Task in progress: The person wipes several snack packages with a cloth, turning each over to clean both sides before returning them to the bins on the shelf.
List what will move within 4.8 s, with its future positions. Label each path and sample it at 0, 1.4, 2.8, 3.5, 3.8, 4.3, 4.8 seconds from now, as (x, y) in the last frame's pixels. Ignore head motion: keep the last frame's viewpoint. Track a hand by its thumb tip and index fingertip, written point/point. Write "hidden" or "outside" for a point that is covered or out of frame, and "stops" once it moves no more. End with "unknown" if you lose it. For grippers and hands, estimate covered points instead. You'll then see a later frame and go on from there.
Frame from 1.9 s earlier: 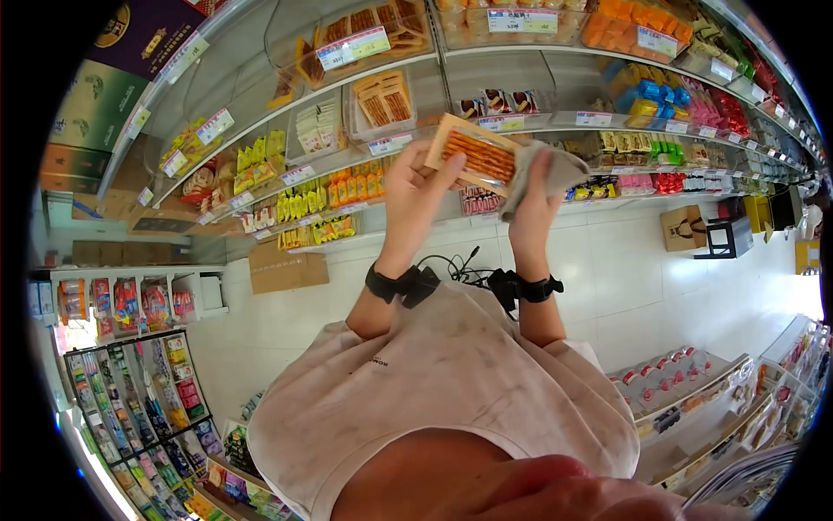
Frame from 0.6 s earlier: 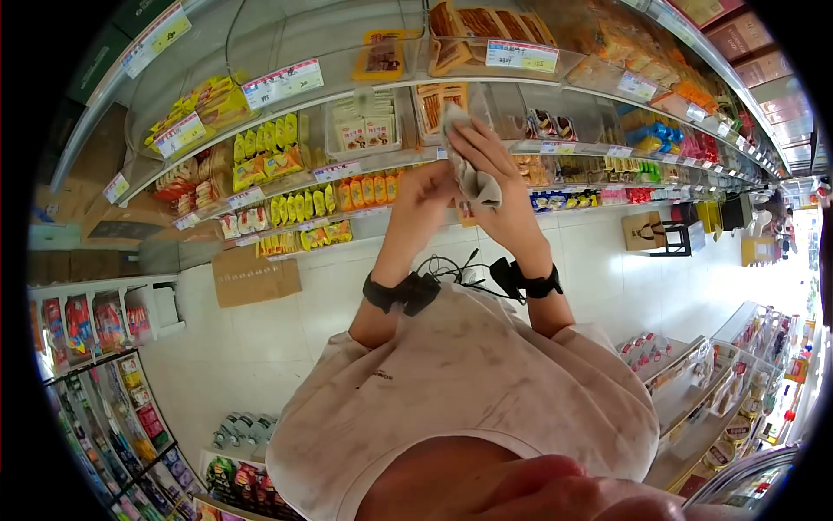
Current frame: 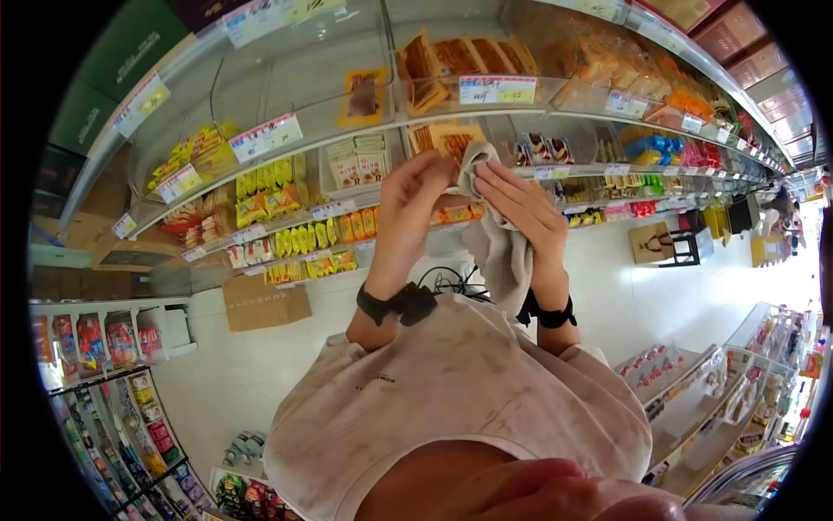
grey cloth: (497, 228) (580, 154) (452, 131) (497, 170) (500, 201) (556, 231) (596, 229)
yellow packet of snack sticks: hidden hidden hidden (439, 172) (447, 182) (528, 197) (568, 252)
left hand: (439, 166)/(446, 147) (530, 158)/(533, 161) (449, 136)/(446, 121) (430, 170)/(427, 156) (429, 182)/(423, 176) (526, 222)/(505, 174) (593, 261)/(581, 223)
right hand: (488, 218)/(481, 180) (569, 160)/(558, 145) (451, 134)/(451, 120) (503, 162)/(505, 152) (511, 185)/(486, 173) (549, 232)/(555, 197) (584, 224)/(587, 193)

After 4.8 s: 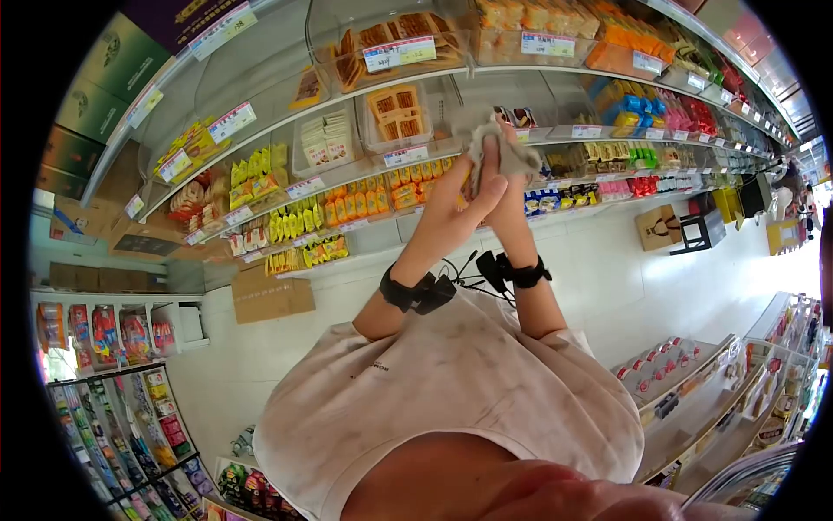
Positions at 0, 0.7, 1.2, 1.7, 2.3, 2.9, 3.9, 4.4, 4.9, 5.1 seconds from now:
grey cloth: (501, 152) (560, 159) (540, 165) (450, 187) (506, 146) (531, 147) (377, 143) (383, 135) (418, 99) (429, 89)
yellow packet of snack sticks: (469, 176) (497, 152) (498, 164) (470, 135) (459, 169) (469, 173) (354, 138) (343, 167) (354, 93) (355, 61)
left hand: (486, 175)/(480, 146) (491, 149)/(493, 151) (509, 175)/(500, 164) (411, 138)/(451, 130) (482, 174)/(476, 152) (449, 163)/(460, 157) (343, 159)/(355, 139) (330, 186)/(331, 164) (337, 121)/(327, 101) (335, 74)/(332, 65)
right hand: (482, 146)/(486, 119) (585, 158)/(553, 132) (537, 182)/(533, 155) (432, 207)/(450, 143) (492, 141)/(487, 136) (522, 134)/(516, 125) (363, 140)/(367, 103) (363, 138)/(372, 134) (391, 97)/(399, 93) (408, 78)/(415, 74)

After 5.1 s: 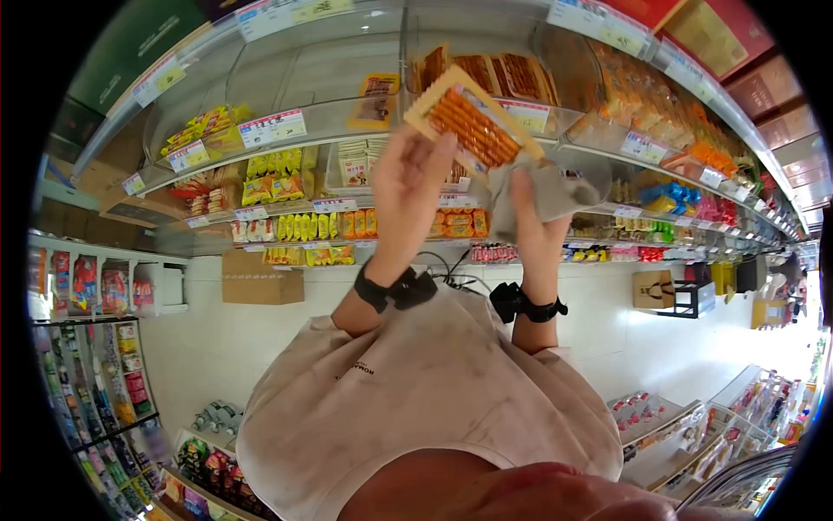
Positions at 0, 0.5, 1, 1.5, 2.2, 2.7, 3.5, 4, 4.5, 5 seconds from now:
grey cloth: (547, 195) (518, 115) (594, 195) (461, 140) (481, 147) (490, 185) (477, 215) (561, 297) (611, 342) (633, 350)
yellow packet of snack sticks: (474, 126) (519, 65) hidden hidden hidden hidden hidden hidden hidden hidden
yellow packet of snack sticks: hidden hidden hidden hidden hidden (439, 167) (422, 250) (512, 297) (568, 334) (590, 339)
left hand: (450, 141)/(445, 122) (504, 46)/(495, 29) (499, 194)/(500, 194) (455, 161)/(453, 158) (460, 146)/(453, 137) (435, 178)/(419, 157) (416, 255)/(425, 241) (508, 287)/(499, 282) (563, 329)/(552, 319) (582, 334)/(574, 329)
right hand: (528, 172)/(534, 166) (522, 132)/(524, 91) (587, 192)/(577, 173) (455, 140)/(461, 140) (470, 141)/(469, 139) (479, 173)/(473, 168) (462, 211)/(458, 199) (587, 287)/(563, 263) (638, 332)/(625, 311) (645, 348)/(632, 325)

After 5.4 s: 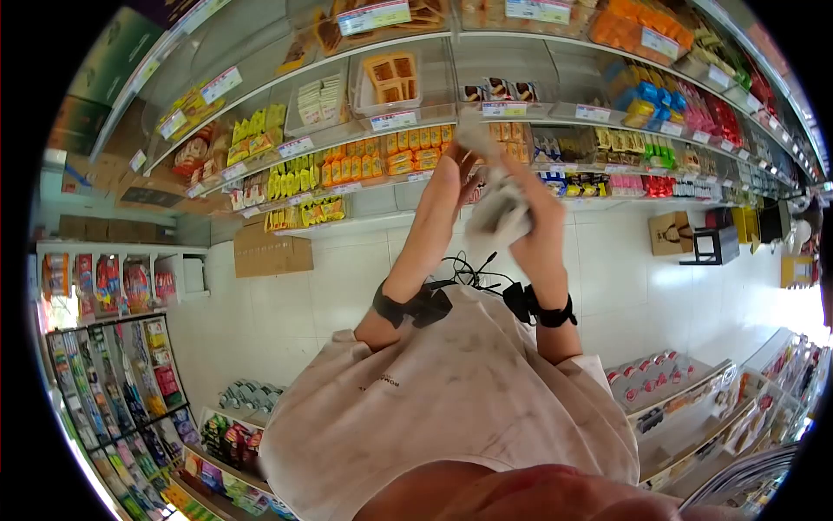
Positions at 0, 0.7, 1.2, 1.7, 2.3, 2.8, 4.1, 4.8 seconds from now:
grey cloth: (495, 206) (446, 117) (344, 123) (323, 117) (339, 49) (388, 12) (321, 131) (391, 191)
yellow packet of snack sticks: (466, 167) (381, 156) (279, 147) (292, 104) outside hidden hidden hidden
left hand: (440, 160)/(466, 137) (382, 163)/(391, 130) (256, 149)/(259, 134) (288, 122)/(284, 110) (321, 14)/outside outside (307, 150)/(303, 135) (368, 183)/(367, 172)
right hand: (497, 206)/(501, 153) (426, 118)/(430, 106) (317, 115)/(321, 111) (309, 120)/(314, 106) (345, 59)/(331, 15) (407, 15)/outside (320, 138)/(329, 120) (406, 195)/(405, 179)

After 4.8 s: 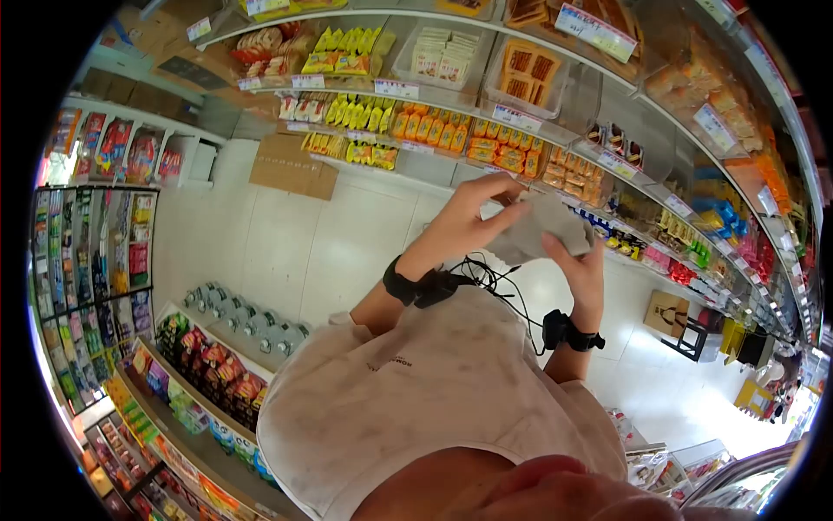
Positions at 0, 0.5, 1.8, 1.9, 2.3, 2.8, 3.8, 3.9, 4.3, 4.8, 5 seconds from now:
grey cloth: (536, 229) (517, 247) (515, 191) (506, 176) (496, 141) (543, 66) (539, 65) (542, 64) (533, 63) (538, 68) (524, 93)
yellow packet of snack sticks: hidden hidden hidden hidden hidden hidden hidden hidden hidden (514, 66) (494, 83)
left hand: (525, 213)/(525, 198) (484, 222)/(505, 231) (507, 186)/(503, 179) (498, 170)/(494, 162) (490, 127)/(488, 126) (529, 68)/(524, 74) (533, 74)/(524, 77) (526, 66)/(523, 65) (527, 53)/(529, 49) (505, 70)/(513, 45) (491, 94)/(498, 72)
right hand: (546, 238)/(547, 218) (522, 254)/(519, 257) (530, 184)/(521, 169) (520, 171)/(513, 161) (511, 132)/(507, 135) (534, 68)/(535, 67) (535, 71)/(533, 80) (536, 69)/(535, 70) (530, 62)/(551, 48) (550, 88)/(558, 60) (539, 107)/(543, 84)

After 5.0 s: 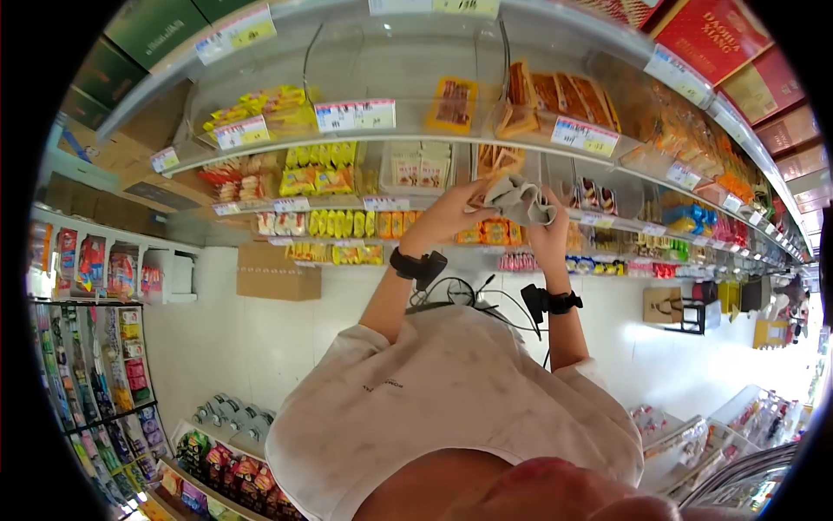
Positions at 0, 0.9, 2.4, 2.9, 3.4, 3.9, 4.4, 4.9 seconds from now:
grey cloth: (519, 201) (610, 264) (625, 337) (609, 352) (588, 339) (514, 299) (618, 272) (641, 332)
yellow packet of snack sticks: (492, 198) (554, 256) (601, 342) (599, 322) (571, 308) (488, 271) (581, 306) (606, 353)
left hand: (494, 213)/(494, 187) (530, 256)/(526, 251) (594, 344)/(587, 327) (585, 332)/(579, 311) (547, 320)/(538, 292) (501, 303)/(475, 240) (590, 344)/(601, 290) (601, 367)/(599, 348)
right hand: (536, 211)/(535, 188) (587, 272)/(589, 250) (621, 334)/(617, 318) (621, 341)/(620, 311) (599, 328)/(603, 292) (495, 306)/(504, 274) (595, 285)/(592, 255) (626, 333)/(627, 321)

